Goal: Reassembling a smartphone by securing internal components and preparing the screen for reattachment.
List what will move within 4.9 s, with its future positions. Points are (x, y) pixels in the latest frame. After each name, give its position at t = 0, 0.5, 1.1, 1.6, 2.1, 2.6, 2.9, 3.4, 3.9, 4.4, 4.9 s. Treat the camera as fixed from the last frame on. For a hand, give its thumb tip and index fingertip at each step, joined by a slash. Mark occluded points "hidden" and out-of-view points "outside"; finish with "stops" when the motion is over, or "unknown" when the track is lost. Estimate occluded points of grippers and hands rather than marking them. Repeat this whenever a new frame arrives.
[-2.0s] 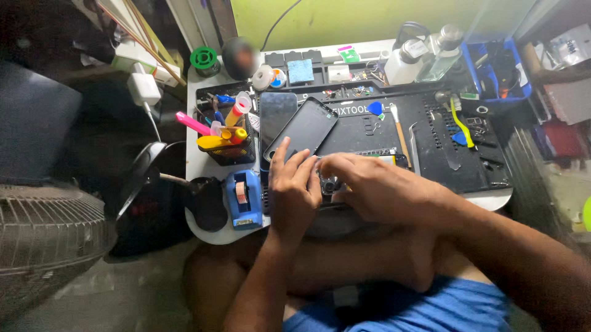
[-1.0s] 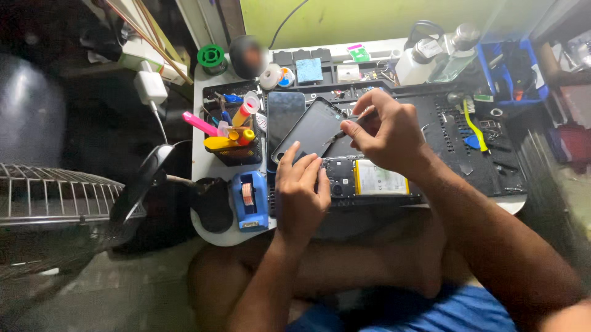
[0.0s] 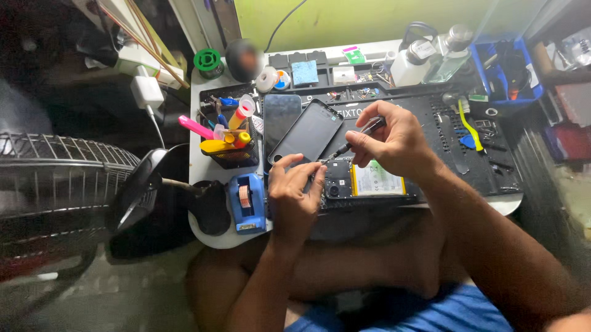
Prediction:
black precision screwdriver: (356, 140) (356, 141) (357, 141) (361, 142) (342, 149) (328, 151) (328, 151) (323, 159) stops
right hand: (349, 136)/(357, 128) (346, 139)/(355, 131) (348, 138)/(358, 132) (352, 142)/(360, 130) (338, 154)/(338, 139) (326, 152)/(337, 150) (324, 153)/(338, 147) (326, 163)/(328, 153) (322, 156)/(335, 148) (328, 159)/(331, 146) (330, 160)/(327, 147)

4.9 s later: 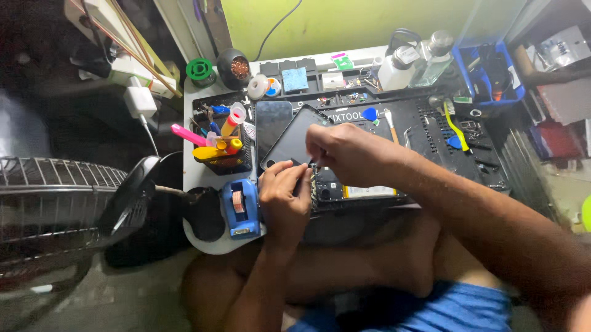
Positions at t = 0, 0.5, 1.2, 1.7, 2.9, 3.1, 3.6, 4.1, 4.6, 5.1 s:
black precision screwdriver: (314, 159) (315, 162) (316, 160) (415, 138) (441, 145) (439, 145) (440, 144) (435, 145) (433, 145) (446, 143)
left hand: (311, 170)/(306, 167) (311, 171)/(307, 167) (314, 172)/(310, 169) (320, 173)/(311, 174) (396, 162)/(396, 159) (395, 161)/(393, 160) (379, 160)/(379, 158) (360, 136)/(355, 136) (348, 125)/(350, 106) (302, 162)/(314, 149)
right hand: (321, 164)/(317, 152) (315, 167)/(318, 156) (318, 167)/(313, 147) (419, 132)/(441, 103) (435, 143)/(451, 123) (434, 143)/(450, 124) (438, 141)/(453, 123) (434, 140)/(449, 123) (432, 140)/(445, 124) (451, 134)/(471, 111)

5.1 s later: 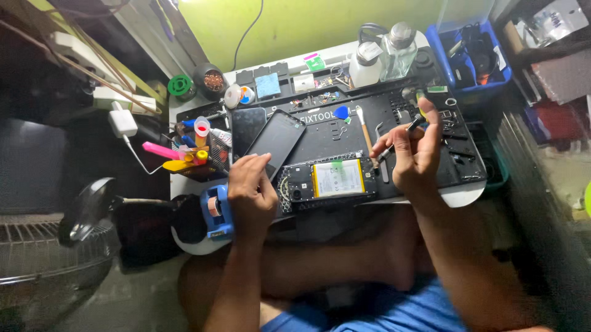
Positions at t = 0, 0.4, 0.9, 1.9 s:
black precision screwdriver: (398, 138) (368, 137) hidden hidden
opened smartphone with exposed battery: (329, 180) (329, 180) (329, 180) (331, 167)
left hand: (260, 168)/(270, 155) (269, 173)/(277, 163) (276, 180)/(288, 174) (262, 169)/(266, 159)
right hand: (401, 130)/(421, 104) (363, 128)/(359, 117) (353, 138)/(357, 125) (322, 197)/(316, 150)

